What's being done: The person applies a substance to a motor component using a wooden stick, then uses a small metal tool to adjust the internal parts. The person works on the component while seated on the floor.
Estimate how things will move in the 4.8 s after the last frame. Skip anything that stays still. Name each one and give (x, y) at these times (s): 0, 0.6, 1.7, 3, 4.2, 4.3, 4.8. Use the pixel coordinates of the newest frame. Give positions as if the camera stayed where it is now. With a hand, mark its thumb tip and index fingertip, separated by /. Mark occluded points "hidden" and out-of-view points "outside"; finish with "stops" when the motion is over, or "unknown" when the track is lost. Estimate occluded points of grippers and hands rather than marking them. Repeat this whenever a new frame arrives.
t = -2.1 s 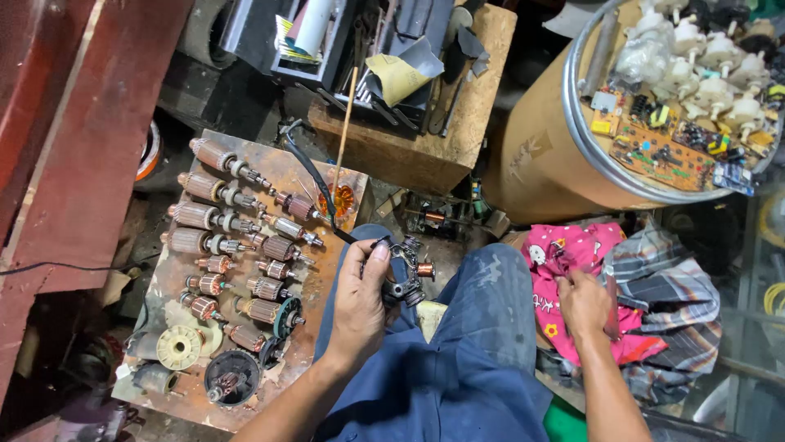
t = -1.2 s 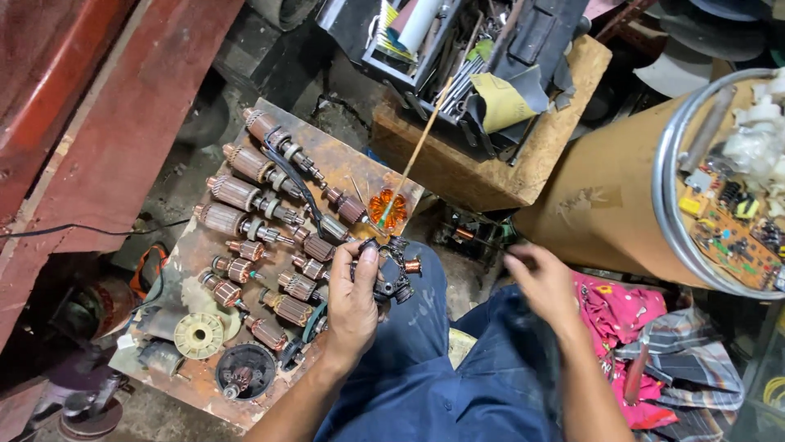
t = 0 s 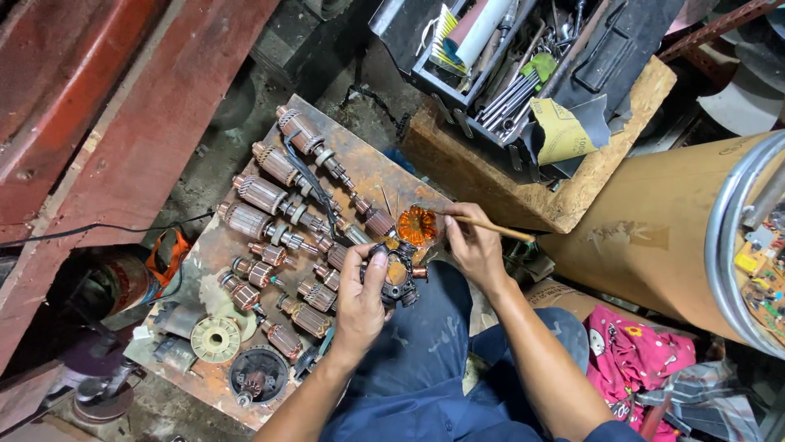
long wooden stick brush: (476, 222) (533, 225) (574, 286) (509, 239) (571, 304) (571, 318) (481, 266)
right hand: (446, 218)/(440, 211) (497, 220)/(496, 216) (523, 267)/(521, 264) (476, 235)/(471, 228) (502, 278)/(500, 270) (498, 286)/(497, 278) (444, 241)/(438, 231)

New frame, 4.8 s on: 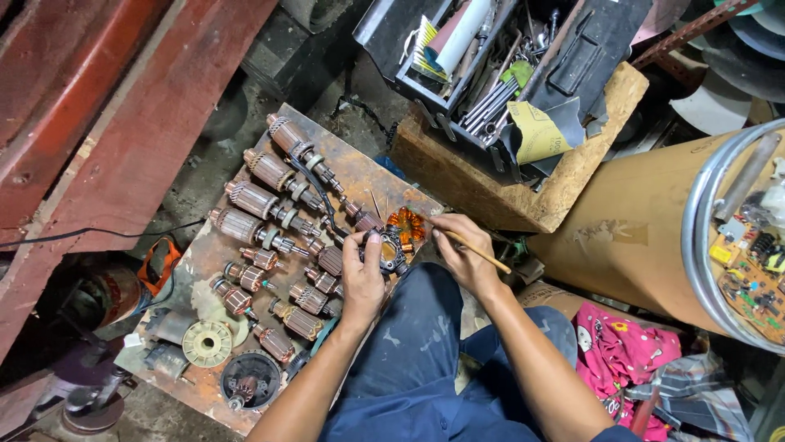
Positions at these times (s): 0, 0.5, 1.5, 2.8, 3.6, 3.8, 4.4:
long wooden stick brush: (469, 246) (502, 228) (545, 273) (538, 241) (540, 259) (535, 245) (475, 233)
right hand: (434, 229)/(428, 219) (463, 230)/(459, 223) (483, 261)/(482, 254) (488, 236)/(486, 229) (486, 253)/(483, 246) (482, 237)/(481, 230) (438, 232)/(431, 226)

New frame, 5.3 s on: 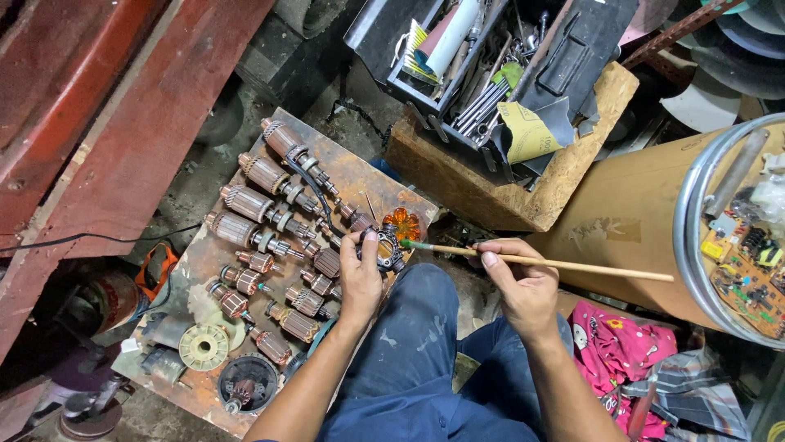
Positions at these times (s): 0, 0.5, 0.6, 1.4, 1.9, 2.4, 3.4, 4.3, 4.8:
long wooden stick brush: (536, 260) (537, 273) (545, 275) (473, 236) (546, 260) (534, 273) (466, 252) (539, 266) (533, 274)
right hand: (484, 256)/(481, 251) (474, 262)/(473, 257) (481, 263)/(478, 259) (440, 235)/(433, 229) (493, 251)/(492, 245) (477, 266)/(476, 259) (431, 237)/(421, 226) (483, 259)/(481, 252) (472, 263)/(470, 259)

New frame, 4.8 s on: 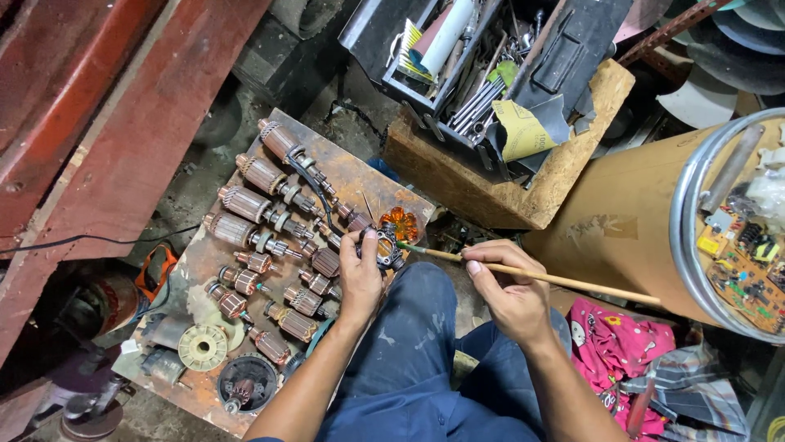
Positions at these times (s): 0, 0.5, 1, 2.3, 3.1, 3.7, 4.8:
long wooden stick brush: (527, 273) (482, 244) (466, 234) (528, 250) (493, 237) (530, 271) (474, 247)
right hand: (468, 261)/(465, 258) (442, 235)/(436, 227) (432, 235)/(425, 229) (476, 243)/(474, 237) (454, 237)/(450, 228) (475, 261)/(472, 256) (437, 235)/(430, 226)

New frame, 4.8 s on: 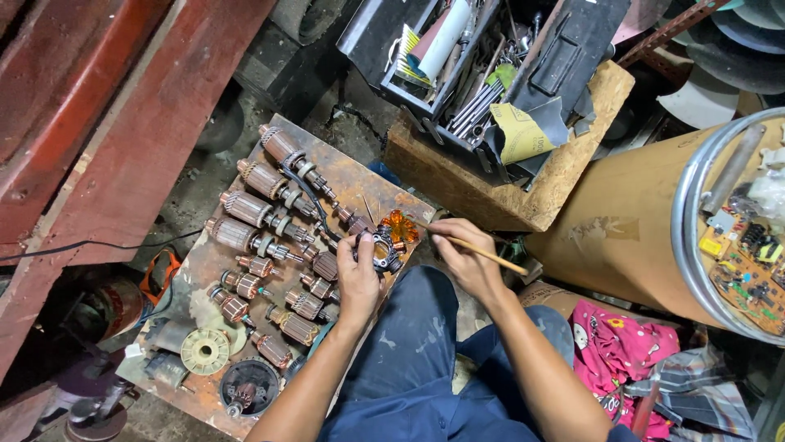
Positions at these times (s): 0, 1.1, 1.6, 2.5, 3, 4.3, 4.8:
long wooden stick brush: (472, 248) (544, 264) (537, 273) (521, 248) (452, 239) (521, 278) (457, 284)
right hand: (436, 236)/(428, 228) (484, 254)/(483, 249) (475, 258)/(471, 252) (472, 232)/(469, 226) (422, 231)/(413, 225) (473, 266)/(471, 259) (426, 269)/(420, 262)

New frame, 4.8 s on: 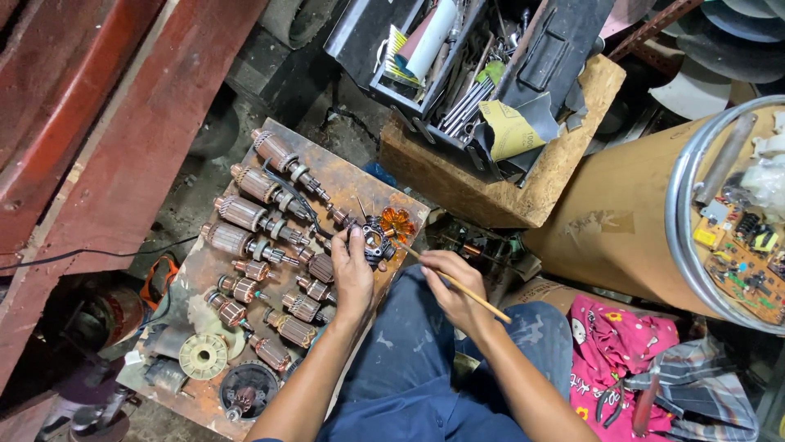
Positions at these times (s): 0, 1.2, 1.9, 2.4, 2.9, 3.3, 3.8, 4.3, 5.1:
long wooden stick brush: (454, 282) (494, 290) (471, 289) (455, 255) (493, 274) (498, 280) (506, 271) (456, 175) (417, 154)
right hand: (423, 268)/(417, 261) (465, 274)/(464, 266) (435, 273)/(431, 265) (425, 251)/(422, 247) (459, 261)/(459, 252) (465, 264)/(466, 257) (463, 256)/(466, 251) (423, 191)/(427, 192) (404, 179)/(416, 189)

